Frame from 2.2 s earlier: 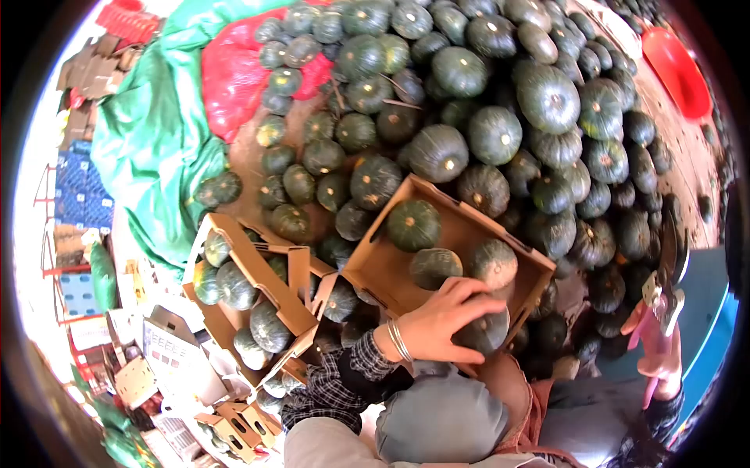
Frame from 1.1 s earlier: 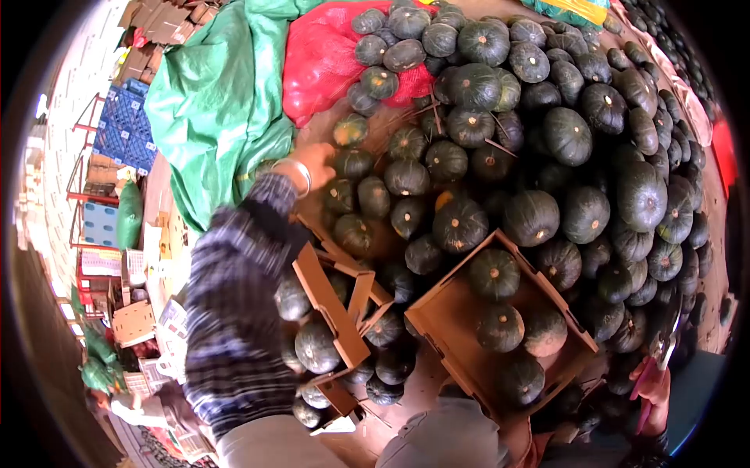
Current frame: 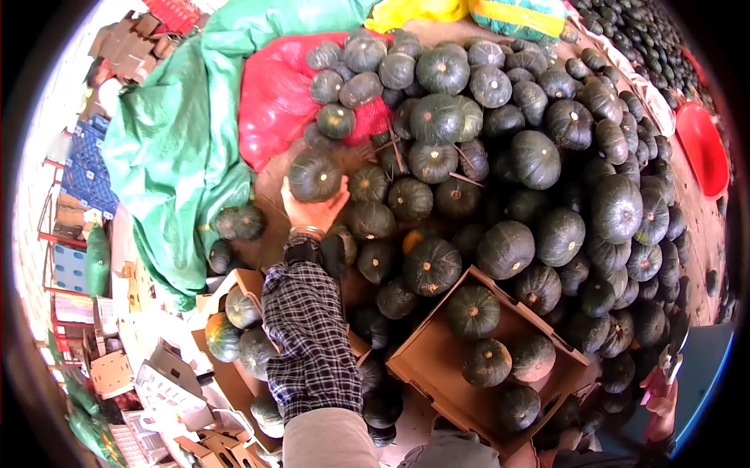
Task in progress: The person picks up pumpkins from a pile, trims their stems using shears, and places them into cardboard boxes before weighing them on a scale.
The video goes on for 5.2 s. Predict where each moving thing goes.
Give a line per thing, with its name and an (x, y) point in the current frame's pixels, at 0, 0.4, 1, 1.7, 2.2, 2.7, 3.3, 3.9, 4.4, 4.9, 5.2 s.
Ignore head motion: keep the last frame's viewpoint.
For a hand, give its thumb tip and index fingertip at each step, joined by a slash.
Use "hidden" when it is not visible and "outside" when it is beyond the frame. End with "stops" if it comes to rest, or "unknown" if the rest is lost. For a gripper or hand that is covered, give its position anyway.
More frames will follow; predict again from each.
pink-handled pruning shears: (668, 365) (673, 387) hidden (677, 422) (680, 409) hidden hidden hidden hidden (677, 279) (676, 276)
open cardboard box: (487, 357) (487, 357) (487, 357) (499, 359) (241, 379) (245, 360) stops
open cardboard box: hidden hidden hidden hidden hidden hidden hidden hidden hidden (587, 330) (574, 386)
dark green pumpkin: (517, 407) (517, 407) (517, 407) (530, 416) (267, 456) hidden hidden hidden hidden hidden (266, 430)
green pumpkin with small orange patch: (486, 363) (486, 363) (486, 363) (485, 370) (214, 404) hidden hidden hidden hidden hidden (228, 392)
dark green pumpkin: (314, 175) (363, 203) (454, 375) (418, 368) (172, 373) hidden hidden hidden hidden hidden (192, 366)
round green pumpkin: (472, 311) (472, 311) (472, 311) (463, 303) (184, 323) hidden hidden hidden hidden hidden (202, 326)
pale orange and green pumpkin: (532, 357) (532, 357) (532, 357) (558, 346) (263, 390) hidden hidden hidden hidden (253, 373) (253, 373)
left hand: (287, 169)/(315, 165) (308, 221)/(378, 164) (452, 409)/(435, 376) (430, 406)/(451, 390) (174, 405)/(189, 384) outside/(436, 428) (584, 415)/(615, 395) (555, 391)/(585, 363) unknown
right hand: (650, 405)/(657, 363) (654, 427)/(651, 385) unknown

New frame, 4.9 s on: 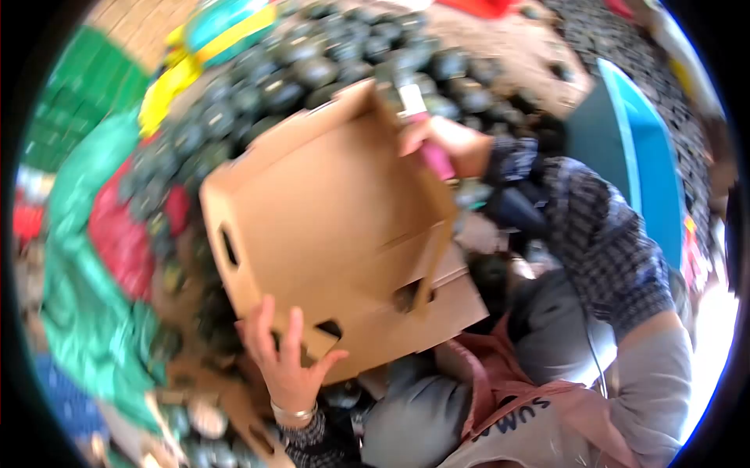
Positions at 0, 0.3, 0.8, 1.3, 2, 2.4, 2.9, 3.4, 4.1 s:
pink-handled pruning shears: (416, 111) (396, 114) (409, 147) (417, 206) (456, 217) (408, 291) (395, 296) (446, 124) (593, 92)
open cardboard box: (334, 228) (347, 275) (381, 310) (370, 317) (324, 293) (314, 283) (326, 272) (338, 272) (367, 241)
left hand: (325, 346)/(285, 315) (303, 377)/(206, 346) (337, 404)/(317, 397) (339, 393)/(318, 394) (322, 393)/(312, 378) (312, 349)/(309, 340) (353, 348)/(343, 328) (413, 300)/(390, 270) (410, 374)/(377, 333)
right hand: (408, 148)/(400, 143) (406, 139)/(393, 130) (432, 202)/(418, 180) (450, 254)/(411, 210) (440, 265)/(423, 221) (427, 281)/(401, 255) (418, 283)/(401, 269) (490, 172)/(471, 123) (594, 87)/(579, 100)

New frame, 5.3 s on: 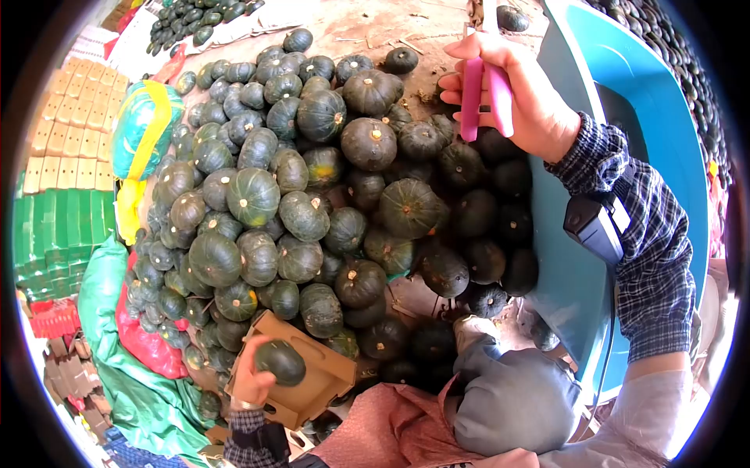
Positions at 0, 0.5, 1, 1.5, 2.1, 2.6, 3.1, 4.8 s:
pink-handled pruning shears: (483, 41) (500, 38) (506, 24) (410, 81) (404, 118) (403, 118) (398, 130) hidden
small dark green pumpkin: (280, 363) (291, 369) (302, 374) (311, 378) stops
large green pumpkin: (462, 165) (462, 165) (477, 164) (308, 259) (299, 286) (299, 293) (302, 305) hidden
left hand: (271, 372)/(266, 329) (412, 213)/(428, 172) (474, 186)/(479, 123) (300, 282)/(272, 253) (305, 306)/(251, 284) (302, 312)/(252, 284) (338, 312)/(248, 297) unknown
right hand: (461, 41)/(442, 50) (488, 18)/(460, 31) (466, 29)/(461, 44) (421, 144)/(429, 117) (424, 184)/(424, 141) (423, 182)/(422, 143) (421, 209)/(401, 177) unknown

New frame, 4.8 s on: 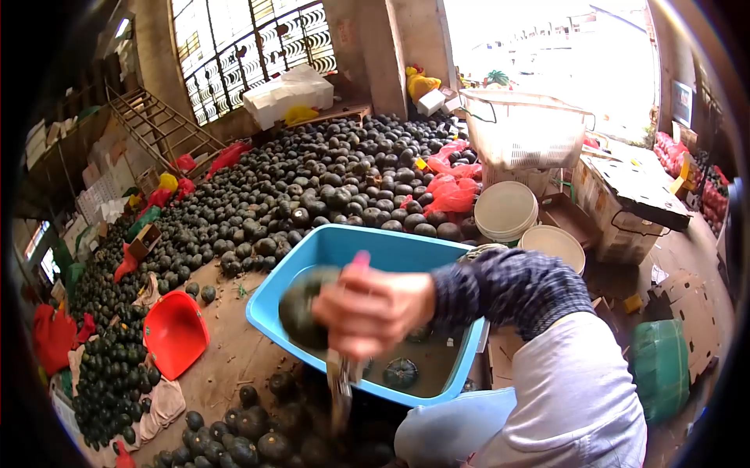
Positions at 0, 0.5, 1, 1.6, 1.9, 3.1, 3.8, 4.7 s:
pink-handled pruning shears: hidden hidden (336, 121) (255, 333) (253, 336) (254, 356) (252, 346) (251, 350)
small dark pumpkin: (289, 422) (289, 422) (289, 422) (289, 422) (289, 422) (294, 438) hidden hidden

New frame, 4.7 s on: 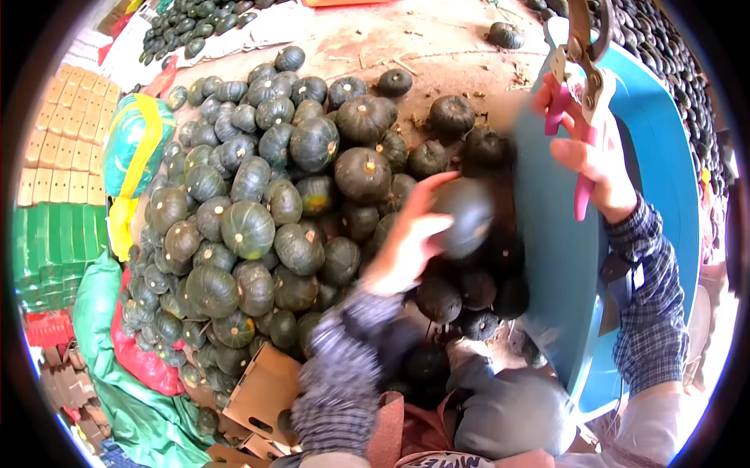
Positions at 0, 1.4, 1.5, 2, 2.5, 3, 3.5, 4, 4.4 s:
pink-handled pruning shears: (581, 82) (558, 98) (559, 97) (560, 100) (555, 112) (551, 112) (515, 133) (238, 440) (246, 420)
dark green pumpkin: (459, 218) hidden hidden (288, 389) stops
ribbed green pumpkin: (299, 248) (299, 248) (299, 248) (395, 307) (436, 309) (422, 296) stops
dark green pumpkin with stem: hidden hidden hidden (340, 284) (340, 284) (339, 279) (217, 435) (211, 441) (219, 438)
left hand: (444, 216)/(455, 175) (349, 249)/(347, 238) (358, 277)/(359, 251) (355, 309)/(394, 292) (410, 328)/(420, 300) (355, 282)/(328, 253) (215, 436)/(206, 390) (191, 441)/(194, 410) (215, 453)/(193, 415)
right hand: (557, 143)/(542, 80) (543, 163)/(533, 89) (546, 161)/(536, 90) (543, 160)/(526, 107) (540, 162)/(527, 110) (544, 154)/(526, 102) (521, 179)/(508, 100) (278, 451)/(235, 437) (282, 434)/(256, 420)

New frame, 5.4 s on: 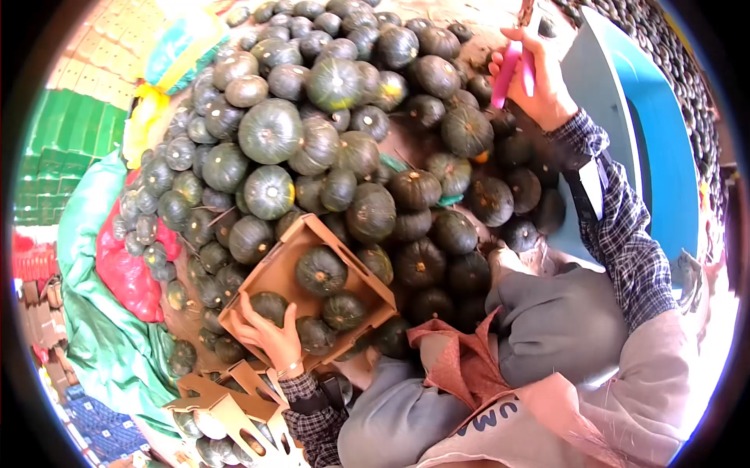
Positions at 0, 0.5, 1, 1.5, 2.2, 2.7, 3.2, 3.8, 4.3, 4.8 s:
pink-handled pruning shears: (521, 33) (517, 51) (531, 19) (498, 31) (516, 18) (495, 19) (501, 14) outside outside hidden
open cardboard box: (307, 295) (307, 295) (307, 295) (307, 295) (302, 310) (300, 304) (281, 305) (184, 452) hidden hidden
small dark green pumpkin: (343, 310) (343, 310) (343, 310) (343, 310) (343, 311) (342, 311) (318, 284) outside hidden hidden
small dark pumpkin: (314, 335) (314, 335) (314, 335) (314, 335) (311, 338) (309, 335) (328, 331) outside hidden hidden
dark green pumpkin: (267, 311) (296, 300) (264, 333) (247, 352) (256, 360) (253, 359) (262, 393) outside hidden hidden
dark green pumpkin with stem: (321, 270) (321, 270) (321, 270) (321, 270) (337, 252) (336, 255) (272, 267) (166, 434) hidden hidden
brownish green pumpkin: (415, 190) (416, 210) (251, 303) (269, 309) (284, 295) (282, 292) (236, 328) (152, 449) hidden hidden
left hand: (288, 304)/(241, 292) (424, 206)/(434, 173) (224, 313)/(223, 284) (243, 310)/(236, 306) (312, 353)/(331, 350) (300, 354)/(299, 351) (275, 362)/(267, 353) outside unknown
right hand: (515, 37)/(497, 32) (525, 5)/(511, 15) (523, 13)/(505, 24) (497, 25)/(475, 42) (508, 14)/(487, 30) (501, 23)/(475, 36) (481, 12)/(472, 36) outside unknown

